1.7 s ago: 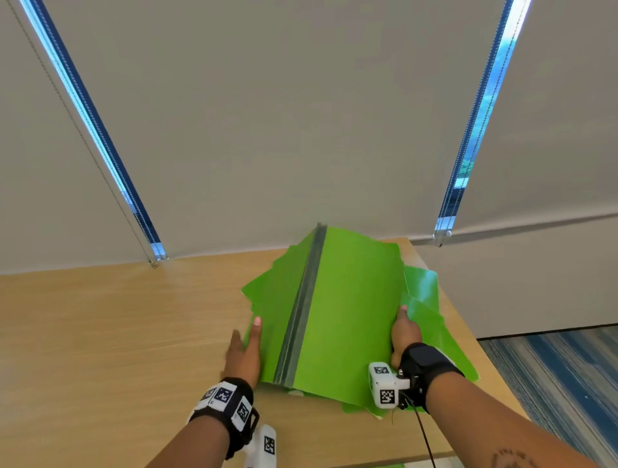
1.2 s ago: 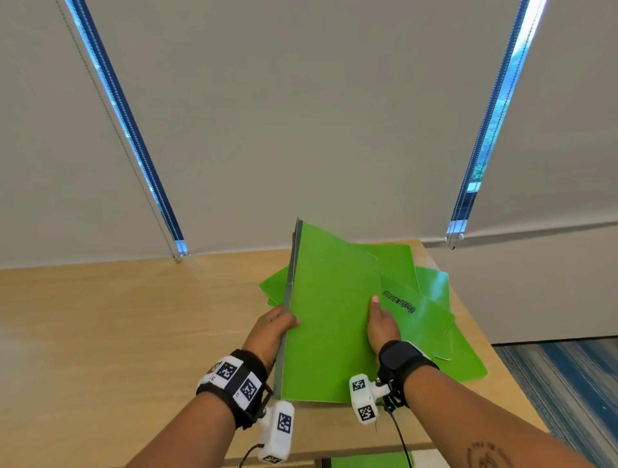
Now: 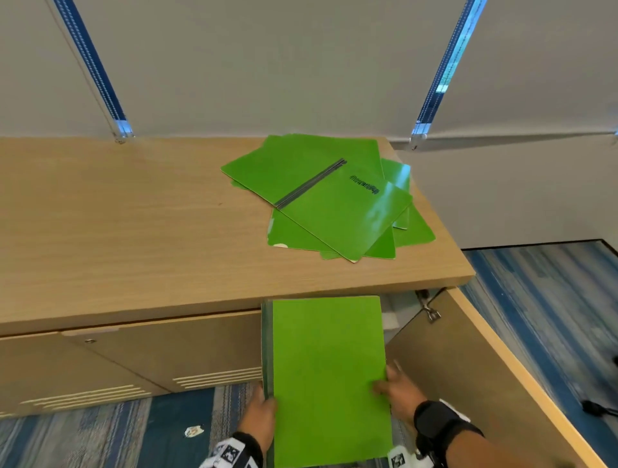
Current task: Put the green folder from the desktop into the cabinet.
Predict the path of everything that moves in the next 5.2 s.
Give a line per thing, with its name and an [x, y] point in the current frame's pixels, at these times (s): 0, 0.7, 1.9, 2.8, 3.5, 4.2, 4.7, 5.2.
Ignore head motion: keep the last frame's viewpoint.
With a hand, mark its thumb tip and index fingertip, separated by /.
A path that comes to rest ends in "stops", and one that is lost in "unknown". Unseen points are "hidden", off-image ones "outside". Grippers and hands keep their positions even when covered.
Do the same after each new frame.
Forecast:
green folder with grey spine: [326, 381] [337, 401] [312, 349] stops
left hand: [272, 398]/[273, 380] [298, 416]/[303, 406] [298, 394]/[283, 384] [307, 389]/[296, 375] [324, 292]/[321, 280] [317, 233]/[307, 223] [308, 235]/[295, 226] [311, 232]/[298, 224]
right hand: [374, 394]/[363, 372] [368, 415]/[367, 404] [329, 372]/[338, 355] [330, 379]/[337, 363] [356, 297]/[355, 291] [353, 222]/[392, 226] [372, 227]/[392, 229] [371, 224]/[384, 229]

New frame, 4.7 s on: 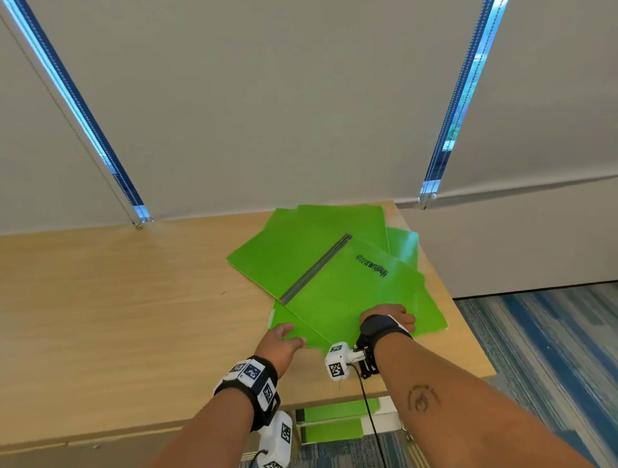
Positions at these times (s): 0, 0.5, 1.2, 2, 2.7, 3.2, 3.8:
green folder with black scribble: [323, 275] [327, 276] [332, 285] [238, 397] outside outside [336, 427]
left hand: [304, 338]/[293, 323] [308, 335]/[296, 322] [302, 269]/[273, 259] [167, 447]/[164, 443] outside outside [322, 458]/[318, 458]
right hand: [376, 317]/[399, 317] [375, 313]/[392, 313] [380, 325]/[391, 308] [280, 430]/[288, 399] outside outside [366, 436]/[368, 423]

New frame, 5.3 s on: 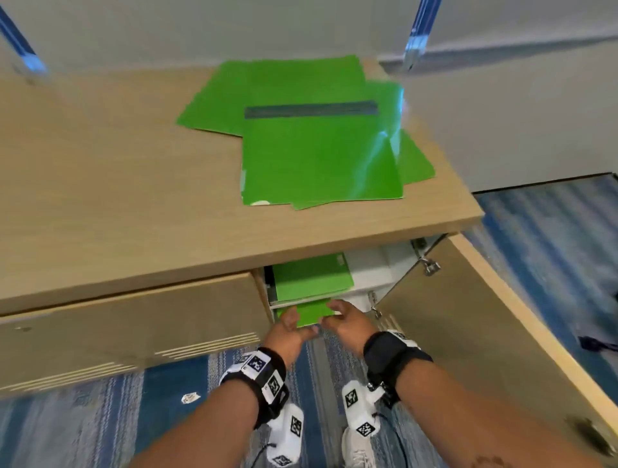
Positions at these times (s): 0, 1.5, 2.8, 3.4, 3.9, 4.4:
glossy green folder with worn corner: [317, 135] [314, 153] [272, 256] [320, 373] [327, 363] [321, 321]
left hand: [317, 331]/[295, 308] [290, 137]/[247, 119] [173, 280]/[183, 269] [261, 380]/[268, 374] [287, 375]/[288, 373] [298, 347]/[295, 339]
right hand: [319, 320]/[326, 303] [398, 159]/[396, 133] [337, 267]/[346, 243] [361, 382]/[364, 365] [358, 372]/[363, 362] [352, 341]/[349, 332]

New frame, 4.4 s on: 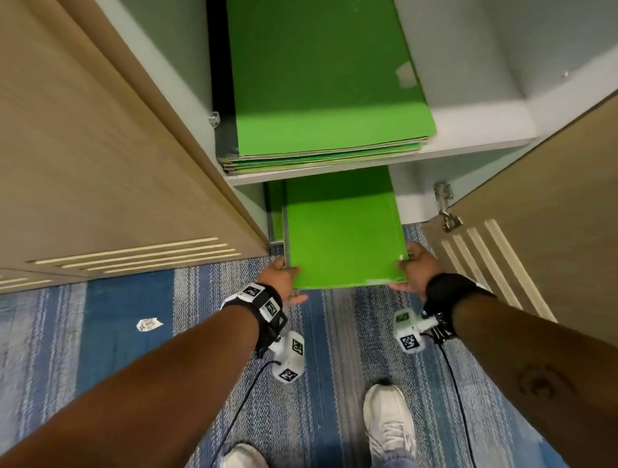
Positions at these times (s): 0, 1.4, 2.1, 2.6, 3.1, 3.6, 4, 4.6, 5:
glossy green folder with worn corner: [343, 230] [313, 211] [295, 174] stops
left hand: [300, 269]/[295, 257] [308, 284]/[279, 253] unknown
right hand: [397, 266]/[392, 251] [338, 229]/[351, 209] unknown

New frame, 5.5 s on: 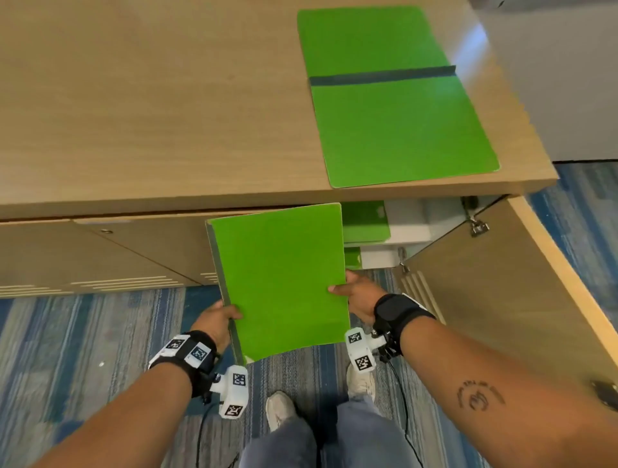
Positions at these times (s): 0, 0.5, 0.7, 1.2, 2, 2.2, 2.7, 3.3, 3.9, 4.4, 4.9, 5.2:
glossy green folder with grey spine: [282, 280] [337, 305] [343, 297] [344, 269] [333, 256] [333, 256] [348, 255] stops
green folder with wide dark spine: [388, 92] [388, 92] [388, 92] [388, 92] [388, 92] [388, 92] [388, 92] [388, 92] [392, 121] [406, 70] [352, 56] [357, 136]
left hand: [239, 318]/[241, 305] [305, 324]/[304, 321] [317, 317]/[312, 316] [330, 271]/[314, 265] [319, 291]/[310, 287] [319, 291]/[310, 286] [342, 288]/[329, 271] [375, 207]/[367, 202] [377, 120]/[347, 102] outside/[323, 2] [298, 49]/[298, 50] [290, 131]/[293, 138]
right hand: [328, 291]/[325, 277] [370, 333]/[367, 320] [374, 321]/[373, 314] [371, 295]/[368, 287] [356, 266]/[359, 259] [353, 267]/[359, 257] [359, 265]/[360, 252] [426, 154]/[395, 205] [442, 174]/[442, 181] [518, 68]/[533, 71] [442, 48]/[435, 26] [436, 144]/[427, 120]

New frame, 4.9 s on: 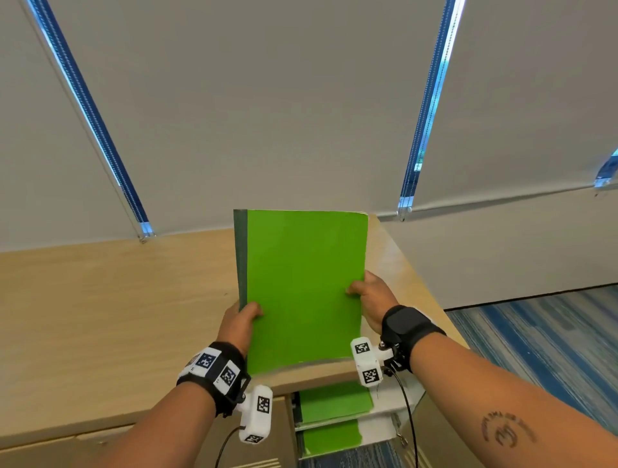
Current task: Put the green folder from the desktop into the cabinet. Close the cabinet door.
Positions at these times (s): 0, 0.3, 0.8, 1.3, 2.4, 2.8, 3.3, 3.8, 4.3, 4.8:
green folder with wide dark spine: [303, 288] [315, 338] outside outside [330, 440] [328, 440] [348, 442] stops
wooden cabinet door: [439, 439] [439, 439] [439, 439] [439, 439] [439, 439] [439, 439] [439, 439] [439, 439] outside outside
left hand: [263, 311]/[264, 307] [263, 349]/[266, 352] outside outside outside/[306, 466] outside outside/[323, 449] [341, 414]/[345, 405] [326, 381]/[307, 334] [329, 382]/[309, 337]
right hand: [349, 292]/[343, 278] [366, 342]/[357, 324] [395, 462]/[387, 447] outside [358, 435]/[355, 419] [356, 437]/[360, 429] [349, 444]/[349, 426] [376, 426]/[377, 404] [480, 413]/[495, 410] outside

